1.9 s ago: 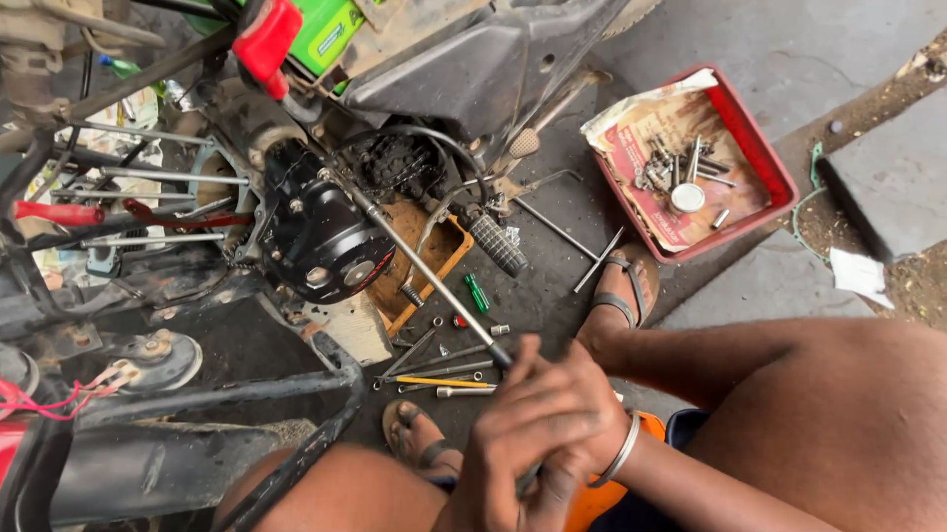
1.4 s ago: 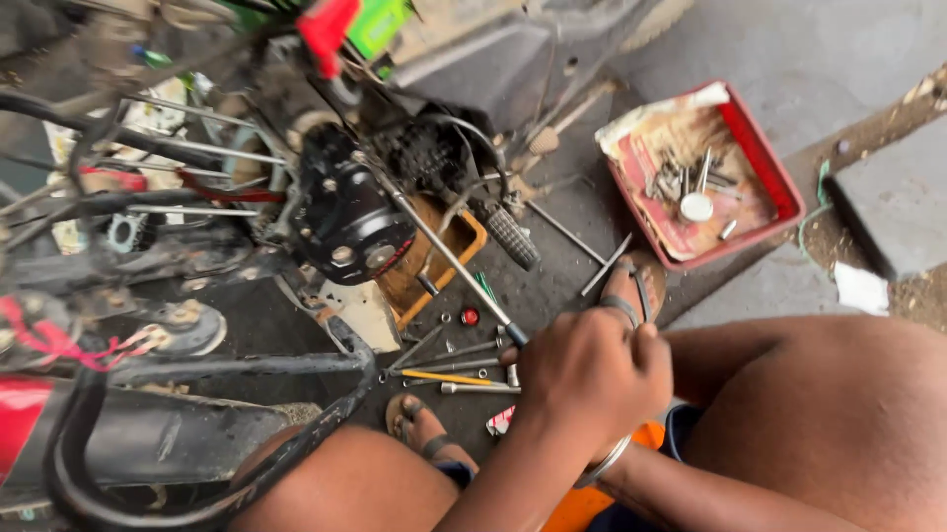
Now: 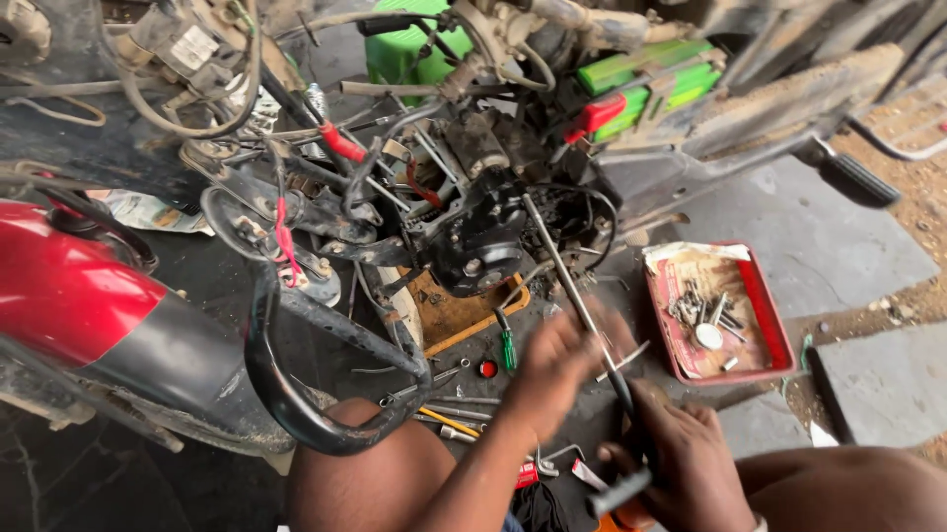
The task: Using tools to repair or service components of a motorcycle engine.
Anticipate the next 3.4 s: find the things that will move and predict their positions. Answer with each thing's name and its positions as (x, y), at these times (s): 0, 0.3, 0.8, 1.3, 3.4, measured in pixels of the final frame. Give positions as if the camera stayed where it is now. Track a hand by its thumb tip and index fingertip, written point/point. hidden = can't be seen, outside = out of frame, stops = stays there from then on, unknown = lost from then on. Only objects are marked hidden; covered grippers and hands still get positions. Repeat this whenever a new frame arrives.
long T-handle socket wrench with dark grip: (587, 325) (592, 325) (597, 336) (623, 354) (594, 315)
left hand: (604, 343)/(600, 310) (637, 437)/(654, 359) (757, 445)/(707, 460) (628, 319)/(618, 273) (666, 430)/(680, 357)
right hand: (622, 451)/(629, 378) (659, 441)/(645, 364) (839, 442)/(824, 445) (681, 526)/(672, 489) (639, 493)/(639, 448)

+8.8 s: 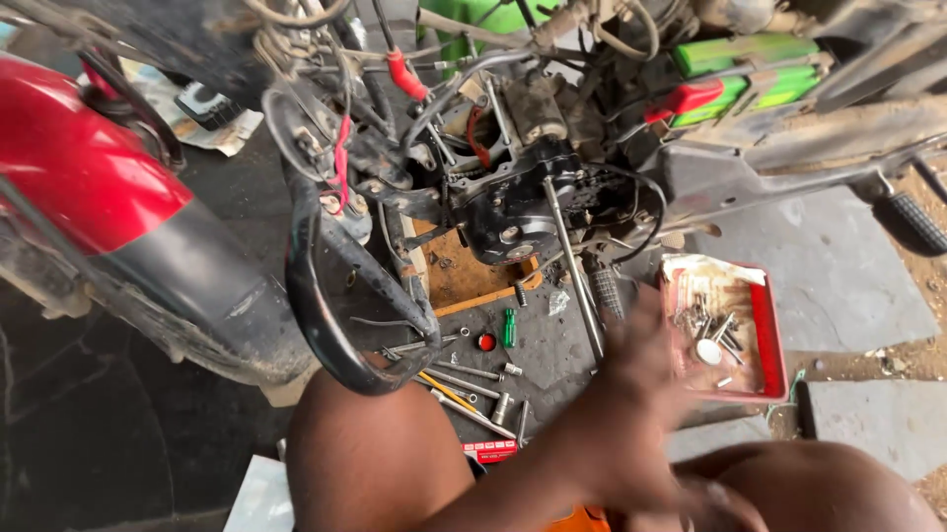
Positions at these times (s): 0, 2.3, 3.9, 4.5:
long T-handle socket wrench with dark grip: hidden (566, 368) (567, 348) (546, 359)
left hand: (727, 455)/(674, 330) (559, 321)/(515, 261) (721, 531)/(712, 406) (544, 340)/(512, 274)

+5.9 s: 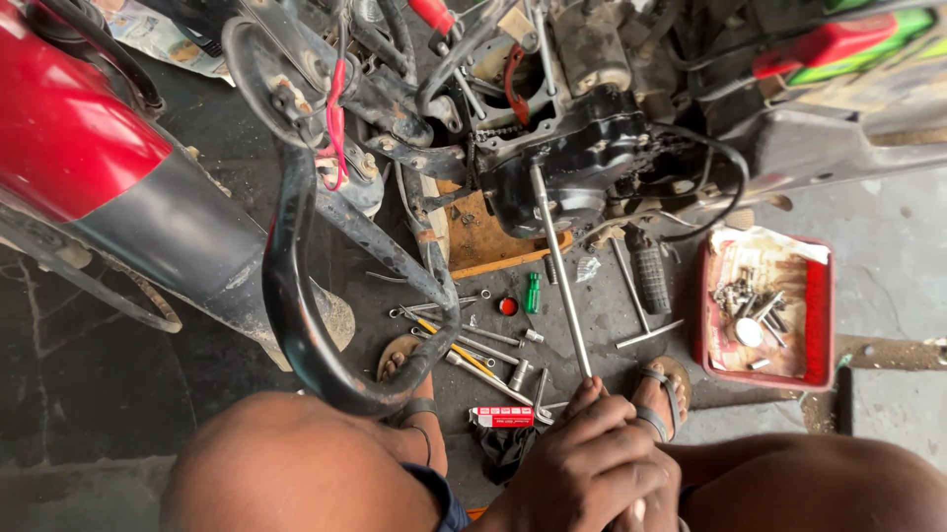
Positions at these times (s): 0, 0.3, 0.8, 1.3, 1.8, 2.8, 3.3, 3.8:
long T-handle socket wrench with dark grip: (573, 321) (563, 331) (532, 328) (527, 331) (517, 323) (546, 319) (528, 334) (525, 332)
left hand: (652, 496)/(649, 476) outside/(638, 441) (521, 302)/(520, 262) (519, 316)/(525, 269) (510, 355)/(504, 267) (588, 365)/(556, 292) (512, 289)/(501, 245) (497, 479)/(547, 361)

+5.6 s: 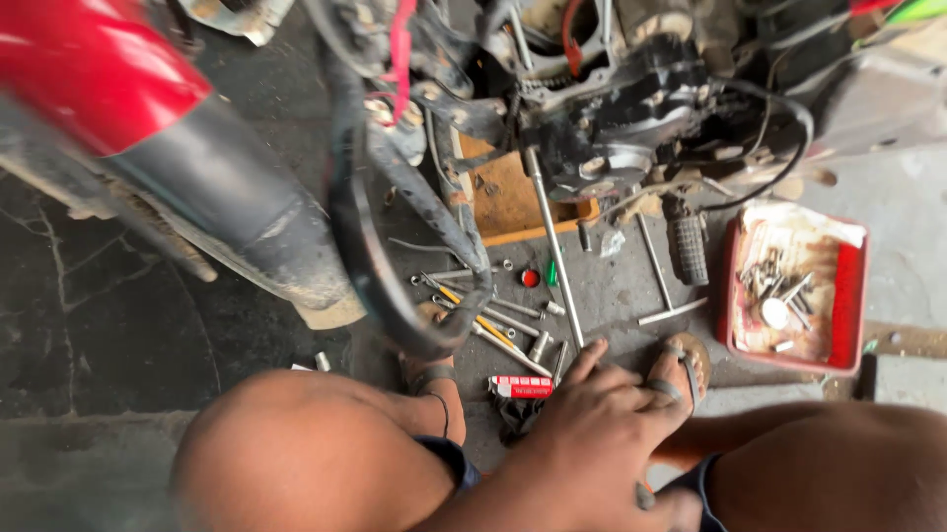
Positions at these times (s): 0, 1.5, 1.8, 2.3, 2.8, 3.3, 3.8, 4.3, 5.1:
left hand: (672, 492)/(650, 417) (511, 397)/(572, 320) (635, 472)/(640, 405) (657, 446)/(638, 379) (559, 262)/(546, 220) (560, 268)/(549, 220) (536, 335)/(563, 259) (591, 469)/(607, 396) (592, 443)/(607, 404)
right hand: (584, 495)/(595, 451) (576, 394)/(591, 335) (576, 399)/(585, 355) (615, 404)/(592, 373) (573, 390)/(591, 344) (571, 394)/(589, 343) (573, 396)/(588, 341) (576, 412)/(584, 388) (576, 433)/(589, 388)

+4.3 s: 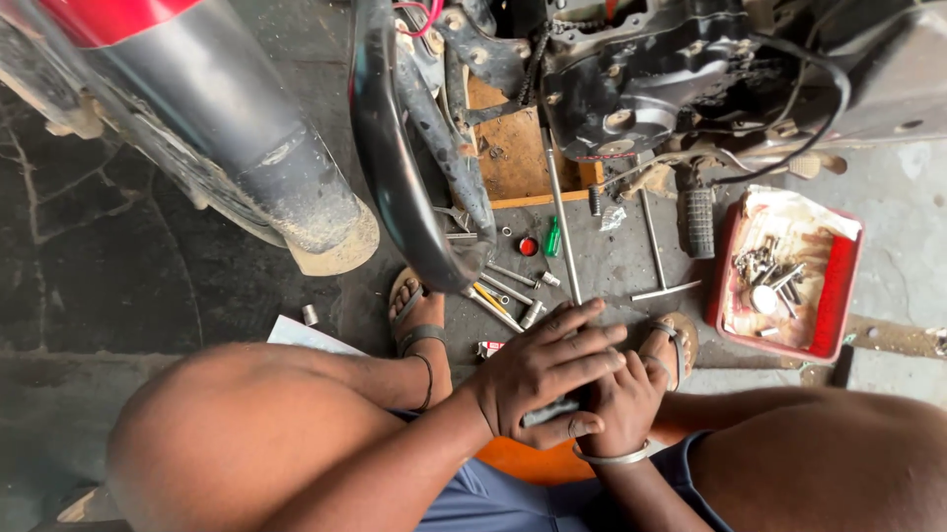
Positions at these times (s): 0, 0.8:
left hand: (597, 429)/(617, 359) (598, 404)/(614, 368)
right hand: (577, 376)/(586, 354) (575, 397)/(590, 355)

